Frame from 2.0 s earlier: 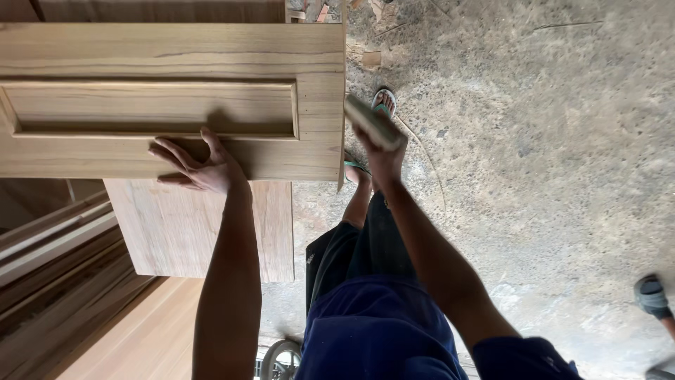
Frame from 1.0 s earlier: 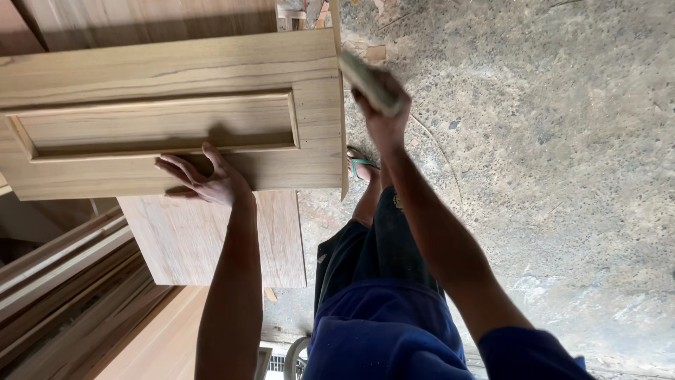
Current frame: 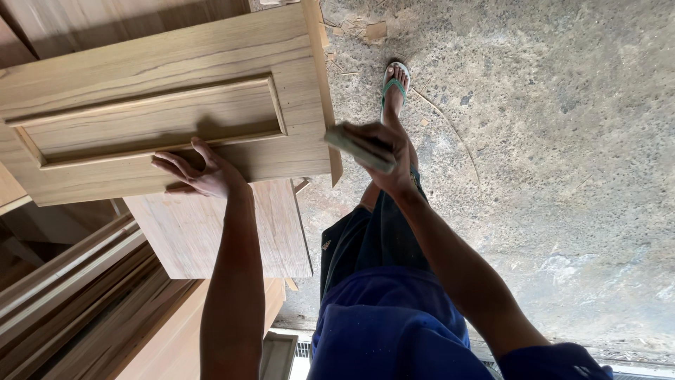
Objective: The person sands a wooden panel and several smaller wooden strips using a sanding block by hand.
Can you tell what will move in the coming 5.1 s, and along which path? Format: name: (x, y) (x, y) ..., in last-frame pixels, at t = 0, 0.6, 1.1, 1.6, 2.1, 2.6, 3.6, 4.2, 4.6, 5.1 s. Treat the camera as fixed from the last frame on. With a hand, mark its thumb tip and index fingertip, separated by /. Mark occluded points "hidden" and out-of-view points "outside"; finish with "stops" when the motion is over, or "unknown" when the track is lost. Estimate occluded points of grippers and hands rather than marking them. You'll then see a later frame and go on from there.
wooden sanding block: (360, 148) (363, 171) (360, 185) (356, 165) (339, 70) (361, 182) (344, 242) (311, 7) (334, 177) (324, 134)
right hand: (349, 147)/(351, 129) (346, 154)/(354, 138) (355, 170)/(361, 143) (363, 128)/(368, 133) (326, 63)/(331, 40) (346, 158)/(347, 139) (342, 233)/(340, 216) (316, 11)/(315, 7) (325, 167)/(311, 162) (308, 124)/(300, 122)

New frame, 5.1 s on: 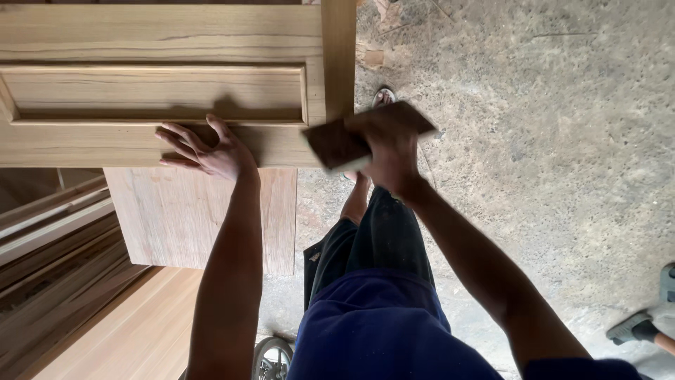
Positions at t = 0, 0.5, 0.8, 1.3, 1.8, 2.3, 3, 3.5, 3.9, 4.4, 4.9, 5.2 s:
wooden sanding block: (367, 135) (366, 153) (364, 41) (384, 207) (380, 64) (377, 30) (376, 118) (372, 52) (375, 62) (377, 130) (373, 171) (394, 49)
right hand: (353, 123)/(347, 120) (368, 152)/(361, 146) (366, 66)/(369, 63) (372, 205)/(363, 194) (376, 74)/(367, 65) (375, 33)/(370, 25) (369, 127)/(372, 111) (371, 70)/(377, 60) (378, 81)/(375, 58) (371, 131)/(367, 119) (366, 168)/(373, 156) (372, 69)/(383, 55)

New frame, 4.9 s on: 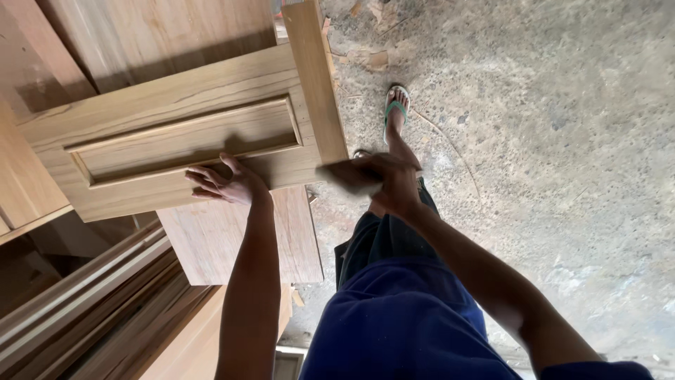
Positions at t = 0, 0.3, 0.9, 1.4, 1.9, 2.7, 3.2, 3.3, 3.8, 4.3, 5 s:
wooden sanding block: (361, 174) (360, 57) (362, 71) (366, 94) (373, 126) (363, 67) (387, 151) (365, 105) (365, 133) (376, 198) (366, 176)
right hand: (355, 173)/(358, 160) (344, 80)/(353, 64) (349, 91)/(352, 92) (352, 109)/(358, 94) (357, 127)/(365, 112) (349, 88)/(361, 66) (374, 161)/(383, 152) (347, 120)/(356, 110) (349, 143)/(362, 131) (384, 193)/(370, 187) (368, 177)/(367, 160)

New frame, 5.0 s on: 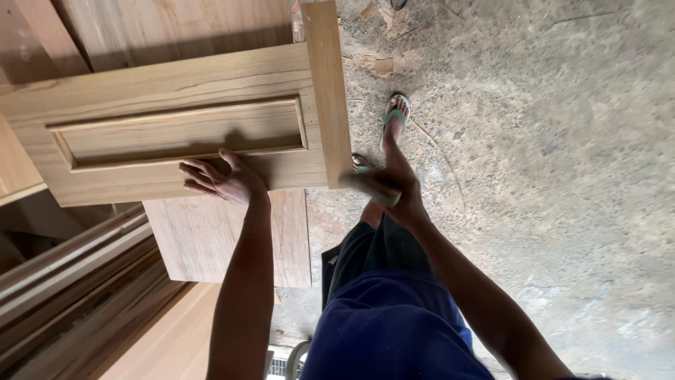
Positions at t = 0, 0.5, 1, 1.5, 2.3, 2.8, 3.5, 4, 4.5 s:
wooden sanding block: (371, 188) (347, 132) (341, 147) (348, 176) (344, 76) (342, 82) (349, 136) (342, 105) (346, 140)
right hand: (373, 189)/(374, 172) (315, 94)/(363, 48) (310, 113)/(360, 70) (324, 146)/(366, 109) (325, 31)/(351, 18) (320, 39)/(342, 21) (317, 87)/(362, 43) (314, 82)/(361, 38) (316, 110)/(355, 72)

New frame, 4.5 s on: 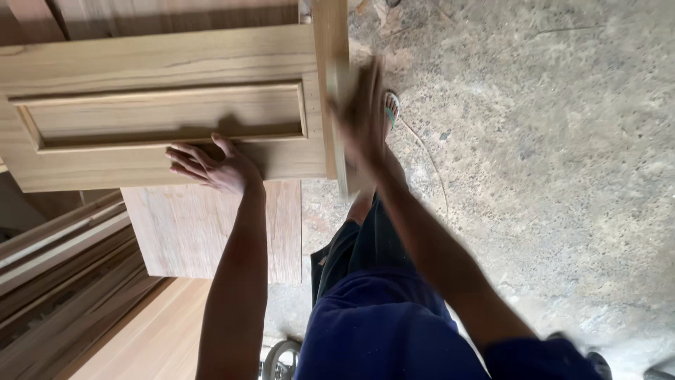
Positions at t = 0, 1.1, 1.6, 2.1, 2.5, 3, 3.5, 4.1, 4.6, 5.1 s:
wooden sanding block: (353, 127) (350, 190) (356, 174) (351, 152) (343, 83) (342, 83) (343, 65) (461, 221) (472, 212) (379, 60)
thin wood veneer strip: (329, 74) (329, 74) (329, 74) (329, 74) (329, 74) (329, 74) (329, 74) (329, 74) (339, 66) (363, 113)
left hand: (214, 131)/(175, 140) (209, 129)/(169, 142) (210, 131)/(171, 143) (214, 133)/(174, 141) (214, 138)/(177, 146) (213, 139)/(176, 150) (212, 137)/(175, 146) (287, 165)/(265, 161) (350, 120)/(339, 112) (386, 163)/(376, 161)
right hand: (324, 93)/(366, 57) (325, 136)/(367, 103) (333, 120)/(373, 95) (322, 120)/(373, 81) (315, 76)/(370, 42) (320, 60)/(368, 24) (322, 11)/(338, 2) (491, 182)/(440, 169) (502, 207)/(450, 196) (408, 100)/(384, 48)

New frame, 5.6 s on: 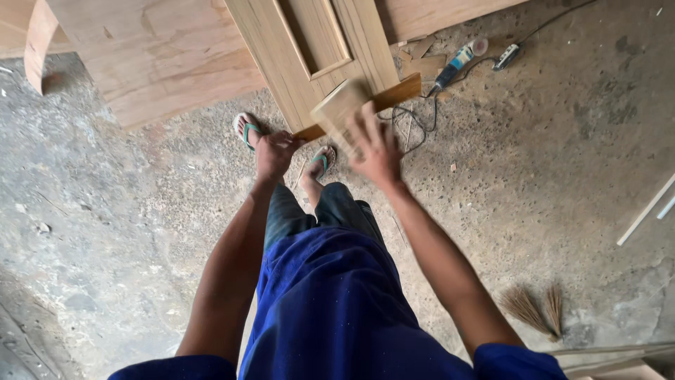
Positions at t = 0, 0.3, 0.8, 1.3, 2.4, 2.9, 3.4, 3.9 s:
wooden sanding block: (346, 118) (349, 125) (394, 104) (352, 126) (313, 133) (311, 141) (357, 116) (367, 117)
thin wood veneer strip: (364, 107) (364, 103) (355, 109) (369, 104) (357, 109) (358, 111) (368, 108) (379, 122)
left hand: (305, 140)/(295, 141) (304, 140)/(297, 141) (303, 139)/(295, 140) (305, 138)/(296, 138) (299, 139)/(292, 140) (299, 143)/(294, 141) (309, 146)/(301, 147) (332, 171)/(325, 172)
right hand: (355, 147)/(356, 107) (361, 150)/(358, 114) (376, 134)/(391, 96) (368, 147)/(372, 112) (318, 159)/(318, 130) (324, 161)/(321, 134) (364, 150)/(362, 114) (381, 142)/(381, 105)

